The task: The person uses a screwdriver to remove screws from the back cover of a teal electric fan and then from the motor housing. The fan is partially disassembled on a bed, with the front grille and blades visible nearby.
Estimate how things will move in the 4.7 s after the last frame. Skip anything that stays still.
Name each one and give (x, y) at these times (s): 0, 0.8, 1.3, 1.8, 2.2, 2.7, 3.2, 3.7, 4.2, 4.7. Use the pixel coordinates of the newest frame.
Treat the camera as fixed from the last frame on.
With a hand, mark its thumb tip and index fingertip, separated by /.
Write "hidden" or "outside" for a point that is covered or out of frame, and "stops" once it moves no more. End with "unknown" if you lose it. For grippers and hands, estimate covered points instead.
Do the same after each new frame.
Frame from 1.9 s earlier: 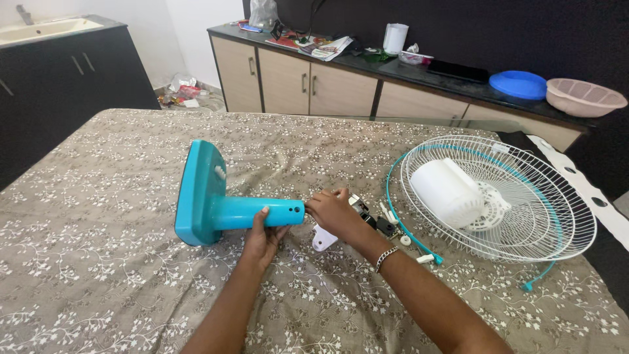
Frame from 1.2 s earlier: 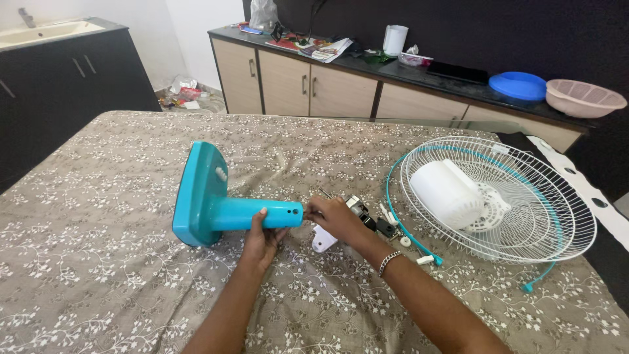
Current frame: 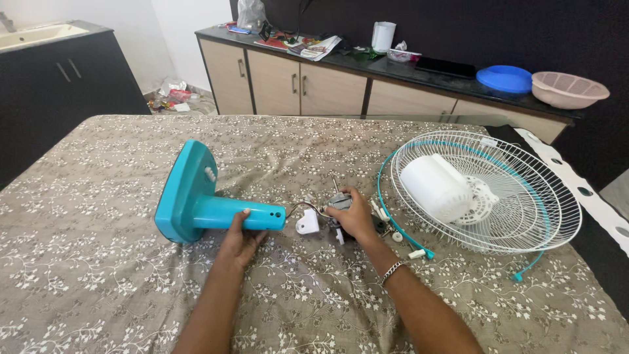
left hand: (247, 210)/(251, 210) (225, 216)/(194, 225) (323, 251)/(312, 202) (344, 255)/(340, 212) (344, 246)/(346, 218) (338, 243)/(338, 209) (334, 245)/(332, 206) (334, 235)/(326, 203) (334, 226)/(328, 199) (331, 230)/(328, 204)
right hand: (327, 210)/(341, 193) (347, 199)/(351, 194) (338, 244)/(358, 214) (341, 241)/(348, 231) (389, 215)/(390, 213) (387, 237)/(394, 230) (379, 223)/(384, 223) (350, 237)/(352, 230) (350, 226)/(352, 227) (332, 224)/(343, 219)

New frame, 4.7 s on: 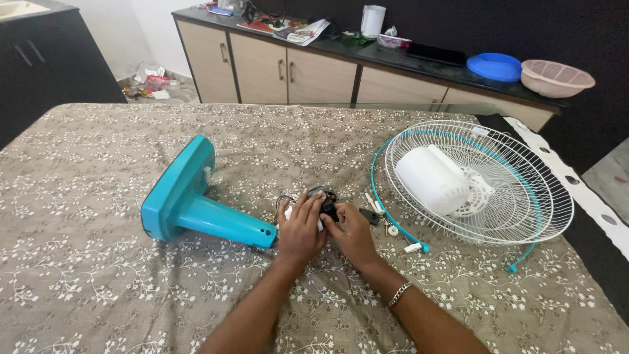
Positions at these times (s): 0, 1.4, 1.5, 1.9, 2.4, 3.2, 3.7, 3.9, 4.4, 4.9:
left hand: (322, 224)/(319, 198) (315, 227)/(315, 196) (316, 225)/(314, 195) (318, 225)/(313, 193) (321, 226)/(314, 195) (323, 229)/(316, 196) (322, 231)/(314, 198) (322, 232)/(315, 200) (323, 232)/(312, 197) (316, 227)/(305, 188)
right hand: (323, 218)/(334, 212) (333, 217)/(333, 206) (332, 216)/(333, 207) (320, 212)/(321, 204) (319, 210)/(319, 200) (324, 213)/(323, 210) (323, 209)/(326, 209) (323, 205)/(325, 206) (322, 210)/(312, 198) (348, 221)/(364, 219)

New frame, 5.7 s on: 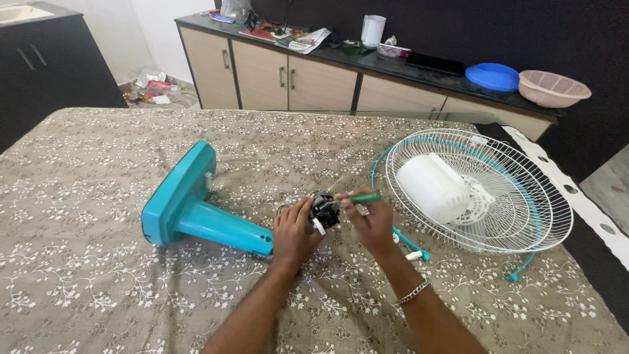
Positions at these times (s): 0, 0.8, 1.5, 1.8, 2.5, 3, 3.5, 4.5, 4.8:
green screwdriver: (356, 200) (332, 230) (324, 222) (320, 222) (323, 220) (325, 222) stops
right hand: (345, 202)/(348, 194) (323, 227)/(330, 219) (321, 229)/(324, 220) (318, 238)/(317, 231) (326, 238)/(321, 230) (321, 239)/(320, 231) (322, 235)/(321, 228) (319, 239)/(319, 232) (324, 238)/(322, 228)

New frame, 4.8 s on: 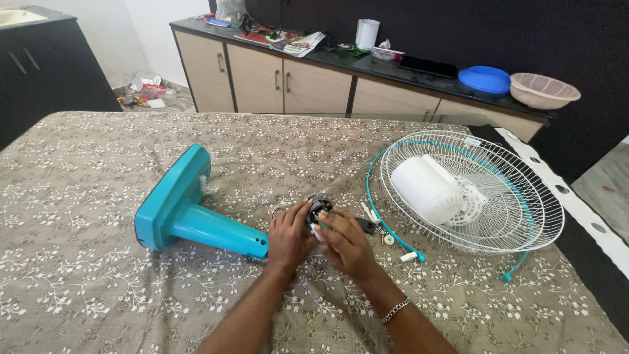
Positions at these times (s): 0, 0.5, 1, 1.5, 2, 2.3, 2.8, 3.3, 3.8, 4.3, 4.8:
right hand: (320, 240)/(318, 230) (315, 240)/(314, 231) (320, 237)/(318, 224) (318, 240)/(317, 229) (316, 242)/(315, 233) (319, 240)/(317, 233) (319, 238)/(318, 227) (325, 237)/(322, 227) (319, 240)/(316, 231) (330, 252)/(329, 241) (329, 247)/(328, 239)

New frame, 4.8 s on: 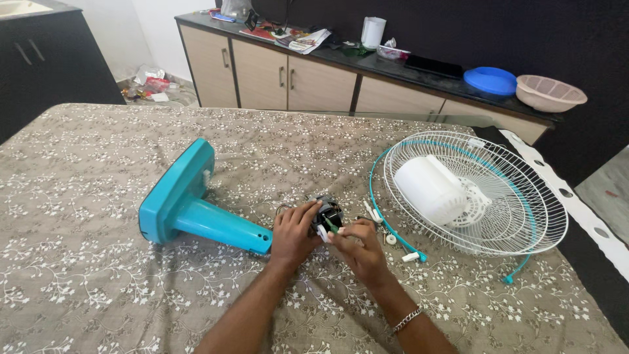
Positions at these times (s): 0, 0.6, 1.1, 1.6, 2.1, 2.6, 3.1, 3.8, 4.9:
right hand: (332, 244)/(330, 235) (327, 235)/(325, 223) (321, 232)/(321, 222) (312, 245)/(311, 236) (321, 240)/(319, 233) (329, 240)/(326, 229) (328, 239)/(328, 228) (330, 237)/(330, 224) (323, 242)/(322, 233)

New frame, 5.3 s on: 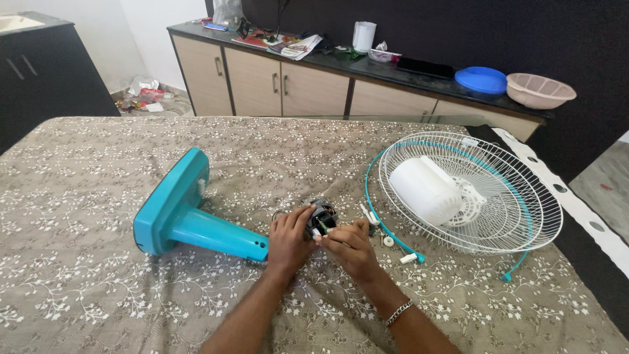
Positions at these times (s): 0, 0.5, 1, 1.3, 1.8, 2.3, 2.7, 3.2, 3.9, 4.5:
green screwdriver: (324, 227) (322, 228) (324, 228) (319, 228) (317, 228) (330, 248) (337, 246) (334, 248) (338, 253) (333, 256)
left hand: (317, 240)/(312, 206) (317, 242)/(309, 206) (319, 243)/(314, 207) (314, 237)/(312, 204) (315, 239)/(308, 204) (318, 242)/(319, 207) (320, 249)/(324, 211) stops
right hand: (323, 247)/(320, 239) (321, 250)/(318, 240) (327, 242)/(324, 230) (323, 250)/(317, 243) (322, 246)/(321, 244) (323, 254)/(326, 241) (333, 250)/(345, 246) (334, 253)/(340, 263) (333, 255)/(340, 257) (335, 251)/(328, 264)

